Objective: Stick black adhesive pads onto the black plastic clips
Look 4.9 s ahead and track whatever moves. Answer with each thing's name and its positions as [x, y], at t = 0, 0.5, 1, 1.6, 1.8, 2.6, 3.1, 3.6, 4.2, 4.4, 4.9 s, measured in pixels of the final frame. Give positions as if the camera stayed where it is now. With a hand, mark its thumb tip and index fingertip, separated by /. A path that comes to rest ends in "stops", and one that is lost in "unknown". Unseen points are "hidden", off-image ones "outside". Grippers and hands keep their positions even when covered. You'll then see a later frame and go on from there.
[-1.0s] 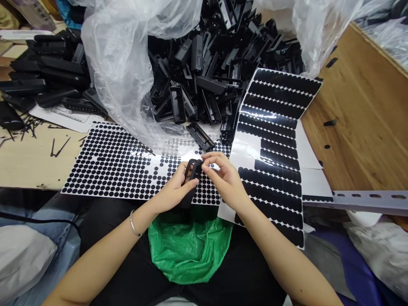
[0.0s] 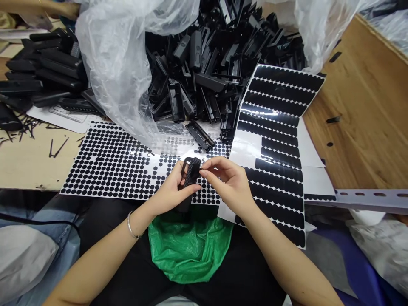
black plastic clip: [189, 183] [189, 181] [189, 181] [189, 182] [188, 183] [183, 184] [192, 177] [193, 175] [190, 183] [190, 187] [184, 199]
left hand: [202, 184]/[193, 174] [202, 182]/[192, 173] [202, 184]/[193, 171] [201, 185]/[192, 173] [200, 181]/[193, 174] [191, 173]/[191, 169] [200, 183]/[199, 173] [199, 184]/[192, 180] [203, 183]/[191, 179] [206, 191]/[190, 182] [196, 185]/[184, 170]
right hand: [199, 168]/[203, 170] [199, 168]/[201, 169] [198, 168]/[200, 169] [198, 169]/[199, 170] [198, 171]/[198, 172] [200, 168]/[219, 129] [193, 175]/[188, 163] [198, 168]/[188, 160] [201, 182]/[188, 171] [209, 178]/[196, 165] [257, 157]/[256, 149]

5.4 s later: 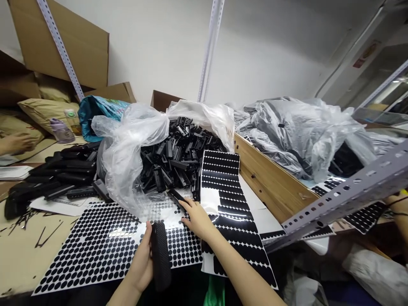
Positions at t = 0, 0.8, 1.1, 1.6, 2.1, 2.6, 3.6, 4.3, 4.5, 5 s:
black plastic clip: [161, 256] [171, 252] hidden hidden hidden hidden hidden hidden hidden hidden
black plastic clip: [179, 199] [191, 216] [178, 217] [165, 240] [166, 226] [164, 226] [163, 222] [167, 227] [169, 229] [170, 231]
left hand: [154, 220]/[162, 232] [175, 256]/[174, 256] [169, 231]/[167, 220] [167, 228]/[168, 227] [169, 226]/[161, 218] [169, 227]/[158, 220] [169, 227]/[159, 221] [172, 230]/[162, 222] [172, 231]/[164, 220] [173, 232]/[167, 220]
right hand: [183, 218]/[177, 201] [198, 193]/[193, 203] [188, 199]/[178, 208] [179, 221]/[177, 224] [174, 214]/[175, 219] [167, 221]/[169, 225] [169, 224]/[170, 228] [162, 232]/[167, 222] [174, 227]/[172, 218] [217, 230]/[208, 226]

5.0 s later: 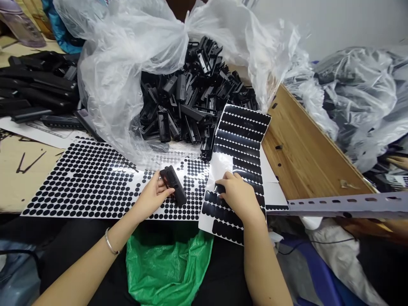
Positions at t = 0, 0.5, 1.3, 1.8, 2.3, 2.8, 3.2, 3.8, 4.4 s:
black plastic clip: [173, 185] [176, 187] [174, 198] stops
black oblong adhesive pad: [219, 188] [220, 170] [187, 185] [185, 186] stops
left hand: [177, 188]/[171, 174] [179, 189]/[173, 177] [179, 192]/[183, 191] [179, 190]/[180, 196] [179, 190]/[180, 196] [178, 188]/[177, 196] stops
right hand: [222, 193]/[214, 188] [230, 161]/[224, 169] [187, 184]/[189, 189] [187, 184]/[188, 189] [186, 183]/[187, 188] [184, 181]/[184, 185] [186, 180]/[186, 185] [182, 186]/[187, 184] [181, 186]/[186, 184]

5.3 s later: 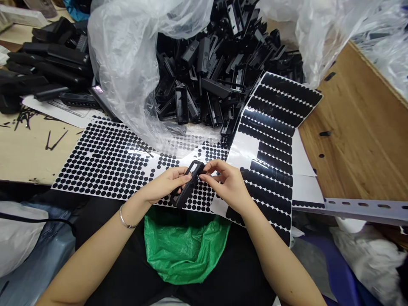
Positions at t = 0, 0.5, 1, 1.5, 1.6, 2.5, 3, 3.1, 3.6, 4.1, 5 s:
black plastic clip: [189, 184] [188, 183] [186, 186] [183, 185] [183, 185] [188, 187] [189, 187] [190, 187] [190, 186] [187, 185] [194, 221]
black plastic clip: [227, 133] [227, 133] [227, 133] [227, 133] [227, 133] [227, 133] [227, 133] [227, 133] [227, 133] [227, 133] [252, 133]
left hand: [197, 175]/[194, 182] [198, 174]/[197, 179] [194, 175]/[197, 181] [191, 175]/[192, 182] [190, 175]/[193, 181] [193, 174]/[195, 182] [195, 175]/[199, 183] [196, 174]/[199, 182] [196, 175]/[201, 178] [194, 170]/[199, 178] [195, 241]/[198, 223]
right hand: [200, 173]/[204, 172] [201, 176]/[201, 170] [206, 178]/[202, 169] [203, 181]/[197, 165] [203, 182]/[196, 165] [213, 168]/[208, 146] [204, 174]/[196, 160] [202, 177]/[197, 162] [200, 175]/[196, 164] [217, 156]/[199, 152] [250, 136]/[254, 127]

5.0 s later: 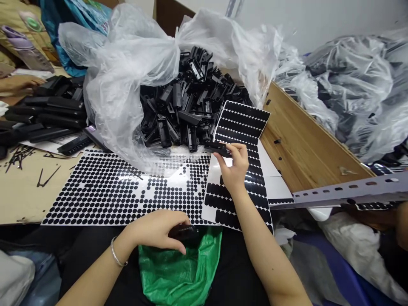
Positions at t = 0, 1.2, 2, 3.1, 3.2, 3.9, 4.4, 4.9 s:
black plastic clip: [218, 149] [175, 182] [174, 182] [179, 192] [179, 193] [176, 184] [163, 178] [158, 182]
left hand: [187, 251]/[189, 234] [182, 187]/[181, 188] [182, 186]/[181, 189] unknown
right hand: [216, 151]/[219, 144] [178, 183]/[179, 186] [177, 185]/[180, 187] [179, 206]/[186, 170] [183, 208]/[181, 178] [176, 186]/[176, 176] [190, 175]/[186, 166] [231, 164]/[230, 161]

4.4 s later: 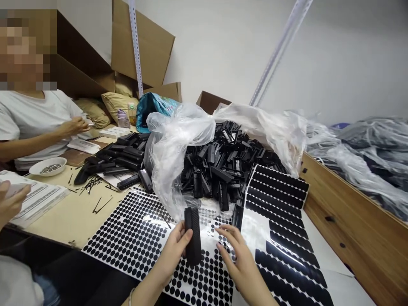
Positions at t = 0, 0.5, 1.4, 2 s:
left hand: [191, 224]/[194, 220] [192, 224]/[191, 229] [195, 230]/[195, 223] [195, 229]/[190, 223]
right hand: [220, 239]/[215, 226] [267, 237]/[264, 231] [270, 233]/[269, 233] [267, 232]/[268, 233]

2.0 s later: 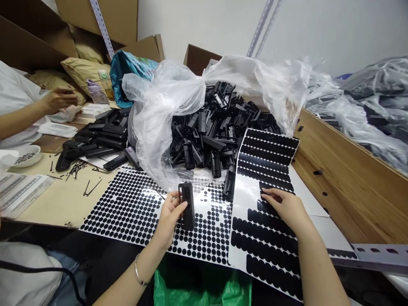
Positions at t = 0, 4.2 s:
black plastic clip: [187, 206] [194, 231]
left hand: [187, 199]/[184, 194] [196, 227]/[191, 215]
right hand: [260, 192]/[260, 193] [210, 217]/[214, 219]

